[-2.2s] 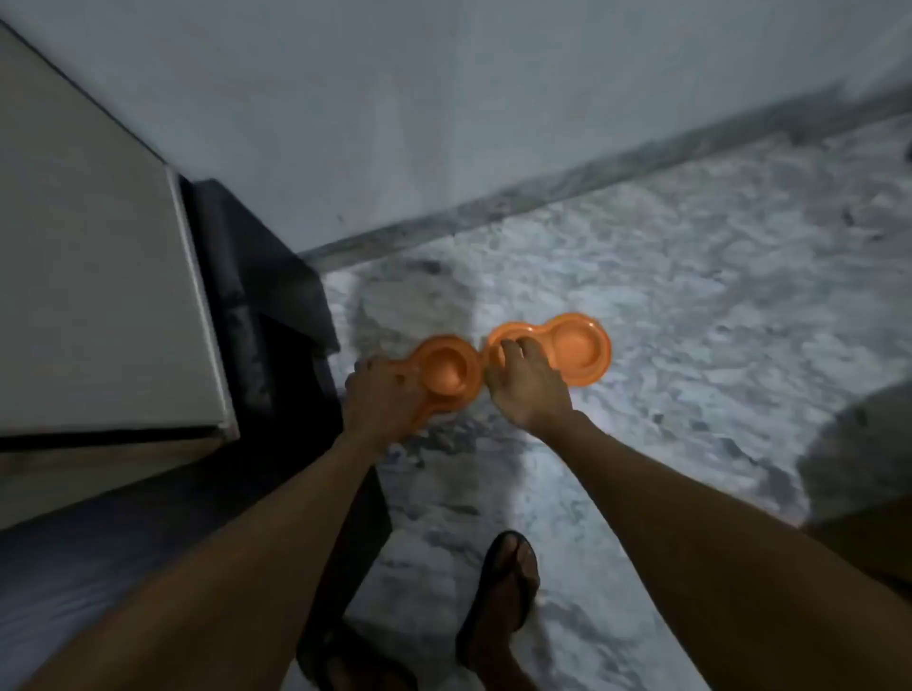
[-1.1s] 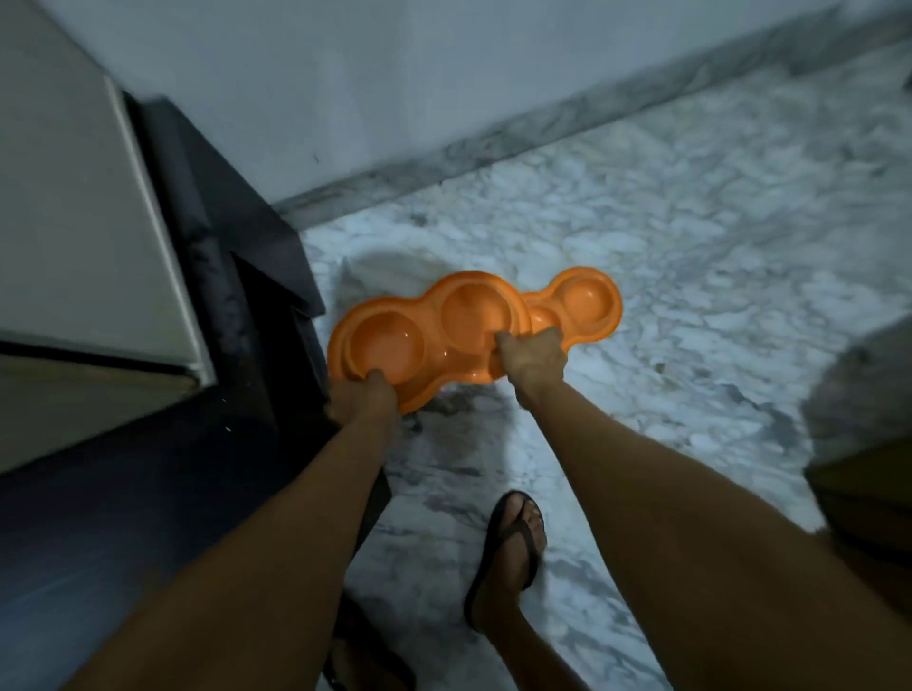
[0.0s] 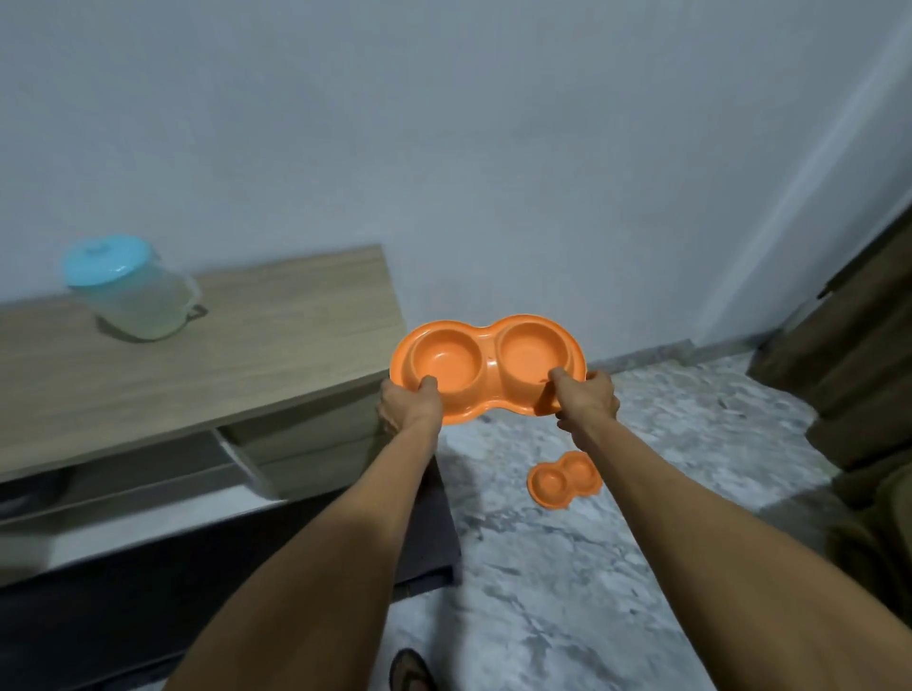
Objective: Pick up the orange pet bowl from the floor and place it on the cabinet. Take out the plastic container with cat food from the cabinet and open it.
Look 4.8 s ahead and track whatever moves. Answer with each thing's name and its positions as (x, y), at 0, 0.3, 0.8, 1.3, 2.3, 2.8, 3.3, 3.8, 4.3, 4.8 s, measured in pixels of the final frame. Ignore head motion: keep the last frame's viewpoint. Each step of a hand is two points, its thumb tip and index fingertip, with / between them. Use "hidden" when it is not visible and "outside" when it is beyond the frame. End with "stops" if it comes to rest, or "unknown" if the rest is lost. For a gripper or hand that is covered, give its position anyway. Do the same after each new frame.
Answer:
orange double pet bowl: (487, 366) (391, 357) (90, 377) (10, 385) (32, 386) stops
clear plastic food container: hidden (5, 499) (5, 499) (5, 499) (5, 499) (5, 499) (3, 495) outside outside outside
left hand: (427, 377)/(403, 383) (320, 377)/(297, 385) outside outside outside outside outside outside outside outside
right hand: (555, 370)/(586, 378) (455, 352)/(488, 359) (144, 366)/(199, 371) (48, 373)/(106, 380) outside/(6, 492) (53, 518)/(63, 522) (29, 488)/(57, 479) outside outside outside

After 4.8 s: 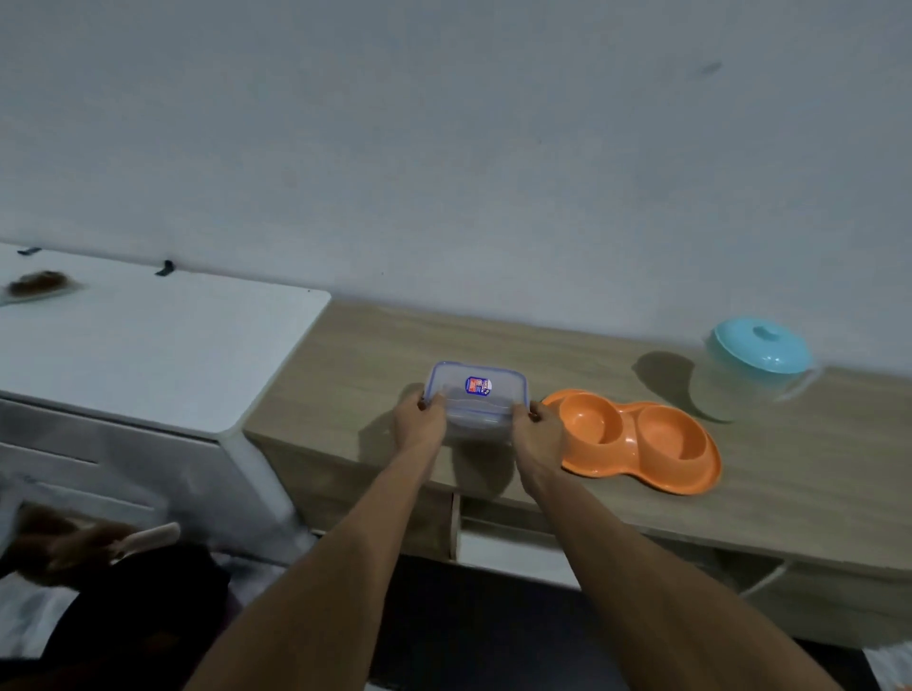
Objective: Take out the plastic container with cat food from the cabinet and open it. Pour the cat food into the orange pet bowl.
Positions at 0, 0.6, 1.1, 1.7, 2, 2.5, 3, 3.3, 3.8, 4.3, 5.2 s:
clear container lid with blue rim: (477, 386) (469, 380) (469, 386) (468, 384) (468, 386) (469, 388) (469, 384) (468, 383) (461, 317) (475, 341) (471, 352)
left hand: (442, 390)/(447, 400) (434, 391)/(437, 394) (421, 353)/(416, 371) (418, 347)/(412, 367) (457, 386)/(418, 408) (468, 399)/(445, 412) (441, 379)/(447, 399) (433, 386)/(443, 390) (434, 389)/(438, 402) (430, 403)/(439, 406) (431, 397)/(438, 402)
right hand: (515, 406)/(509, 410) (506, 402)/(505, 401) (525, 367)/(520, 387) (521, 364)/(527, 375) (472, 349)/(483, 361) (456, 348)/(469, 367) (496, 355)/(508, 372) (504, 371)/(516, 381) (501, 316)/(503, 310) (513, 348)/(511, 342) (500, 397)/(508, 405)

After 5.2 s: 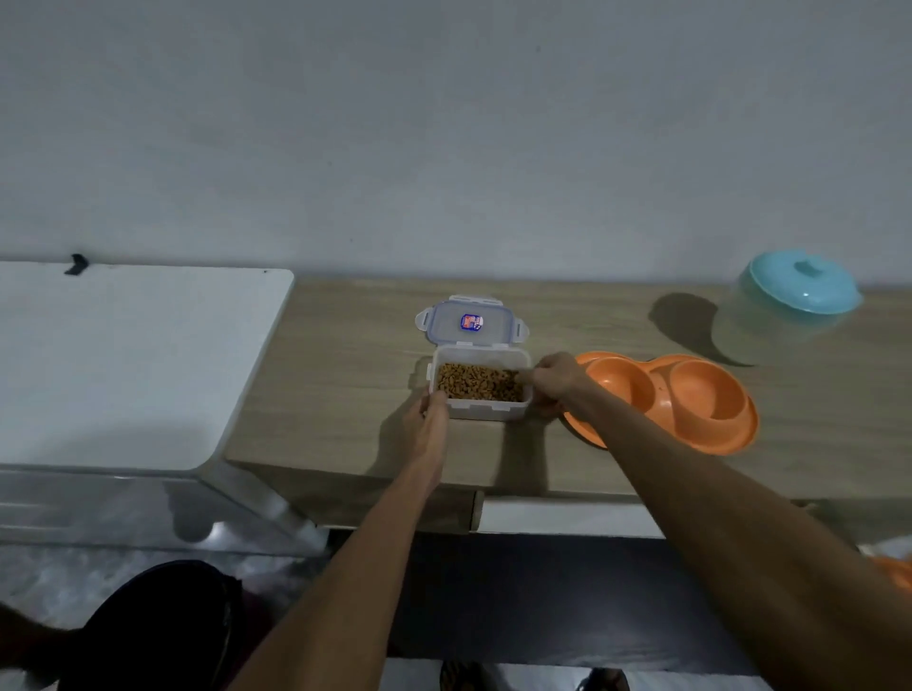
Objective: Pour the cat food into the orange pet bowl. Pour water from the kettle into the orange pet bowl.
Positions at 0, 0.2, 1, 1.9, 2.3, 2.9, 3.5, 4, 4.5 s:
clear plastic food container: (479, 382) (489, 380) (721, 355) (704, 354) (702, 354) (708, 342) (593, 306) stops
left hand: (442, 392)/(452, 398) (440, 388)/(453, 403) (615, 439)/(573, 372) (603, 436)/(574, 377) (603, 436)/(575, 377) (611, 438)/(575, 376) (591, 429)/(566, 367) (597, 429)/(574, 363) (721, 418)/(677, 358)
right hand: (517, 376)/(526, 383) (526, 366)/(528, 371) (749, 349)/(780, 362) (708, 362)/(754, 355) (705, 362)/(753, 356) (759, 349)/(772, 354) (637, 304)/(634, 307) (642, 292)/(638, 308) (846, 221)/(837, 246)

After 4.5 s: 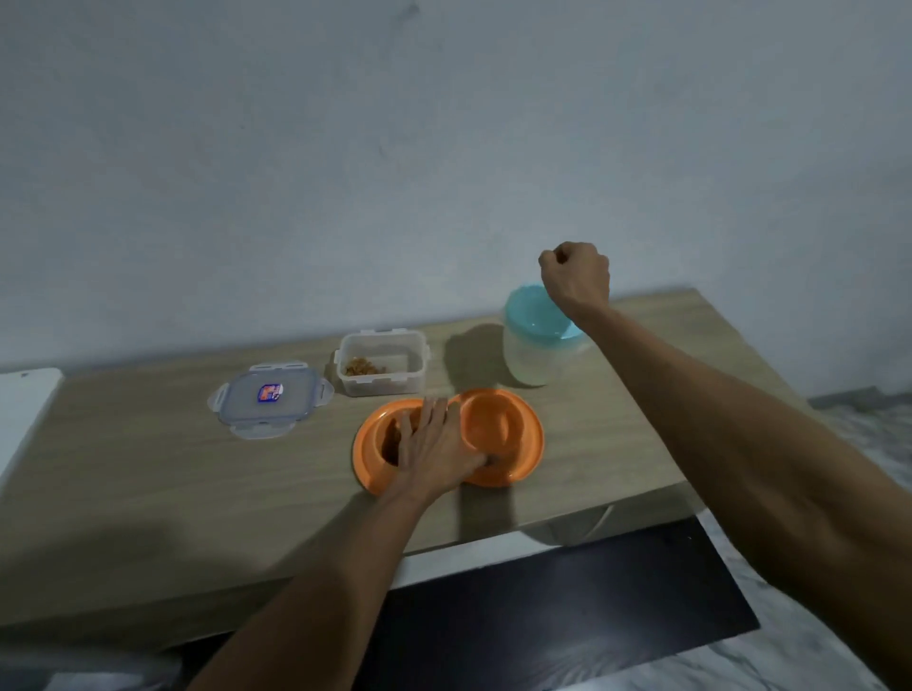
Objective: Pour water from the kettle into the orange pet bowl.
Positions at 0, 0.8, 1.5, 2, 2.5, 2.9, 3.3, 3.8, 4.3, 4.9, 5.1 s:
plastic water pitcher with blue lid: (543, 333) (542, 334) (554, 350) (557, 363) (556, 362) (556, 360) (557, 358) (555, 357) (554, 359) (554, 356) (557, 352)
right hand: (553, 259)/(551, 281) (582, 315)/(582, 330) (594, 306)/(613, 321) (591, 313)/(610, 331) (589, 311)/(604, 332) (589, 307)/(602, 329) (591, 303)/(607, 325) (590, 304)/(602, 326) (588, 304)/(602, 327) (588, 301)/(598, 323) (596, 308)/(612, 320)

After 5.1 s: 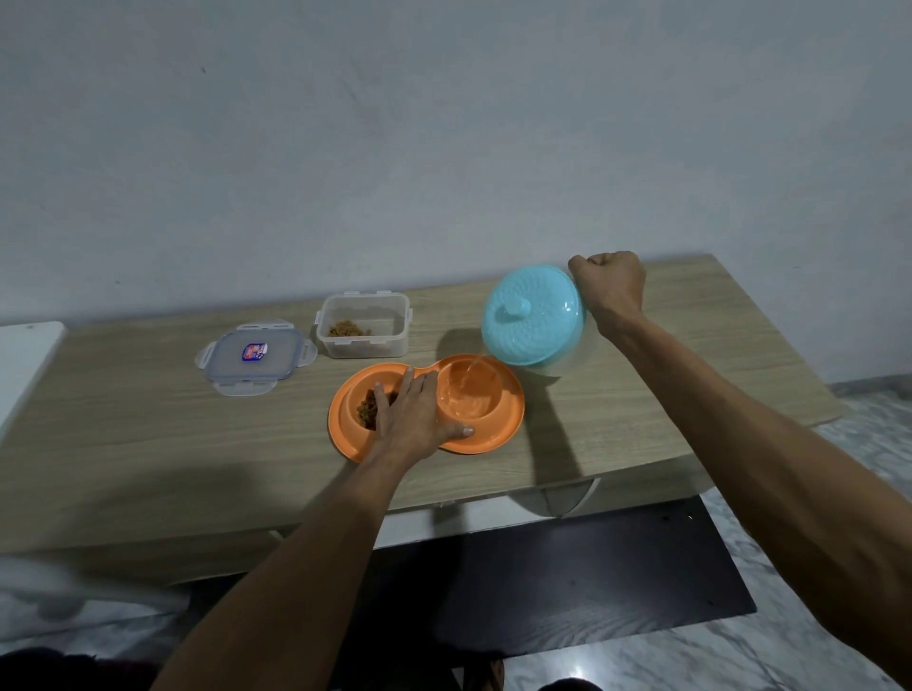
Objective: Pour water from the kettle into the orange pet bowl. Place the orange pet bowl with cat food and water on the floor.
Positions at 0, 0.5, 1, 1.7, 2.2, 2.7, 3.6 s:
orange double pet bowl: (426, 406) (426, 406) (426, 406) (428, 408) (424, 408) (498, 429) outside
plastic water pitcher with blue lid: (539, 318) (542, 304) (529, 298) stops
left hand: (475, 425)/(434, 364) (473, 424)/(434, 365) (474, 423)/(434, 365) (359, 393)/(315, 402) (361, 402)/(348, 431) (434, 418)/(416, 426) outside
right hand: (580, 271)/(594, 283) (578, 282)/(590, 283) (568, 276)/(575, 284) (517, 359)/(539, 382) (490, 391)/(517, 408) (582, 427)/(599, 445) outside

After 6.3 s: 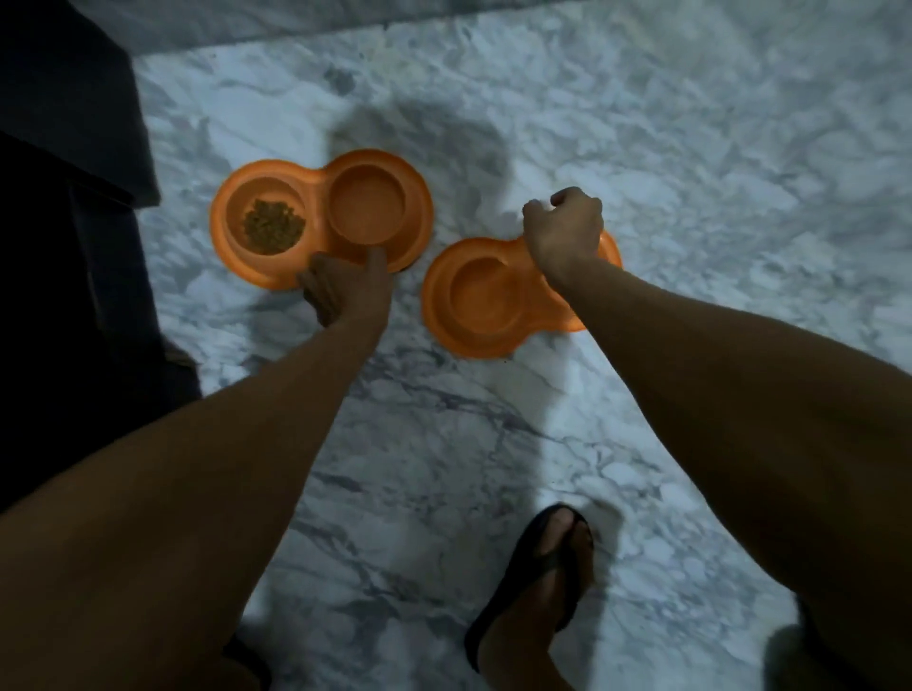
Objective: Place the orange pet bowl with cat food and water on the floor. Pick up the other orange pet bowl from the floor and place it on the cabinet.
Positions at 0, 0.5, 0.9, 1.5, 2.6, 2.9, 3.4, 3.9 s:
orange double pet bowl: (519, 289) (525, 290) (607, 234) hidden hidden hidden hidden hidden
left hand: (374, 238)/(331, 261) (457, 316)/(420, 308) (455, 287)/(433, 291) unknown
right hand: (534, 201)/(545, 205) (595, 290)/(617, 282) (752, 245)/(787, 232) unknown

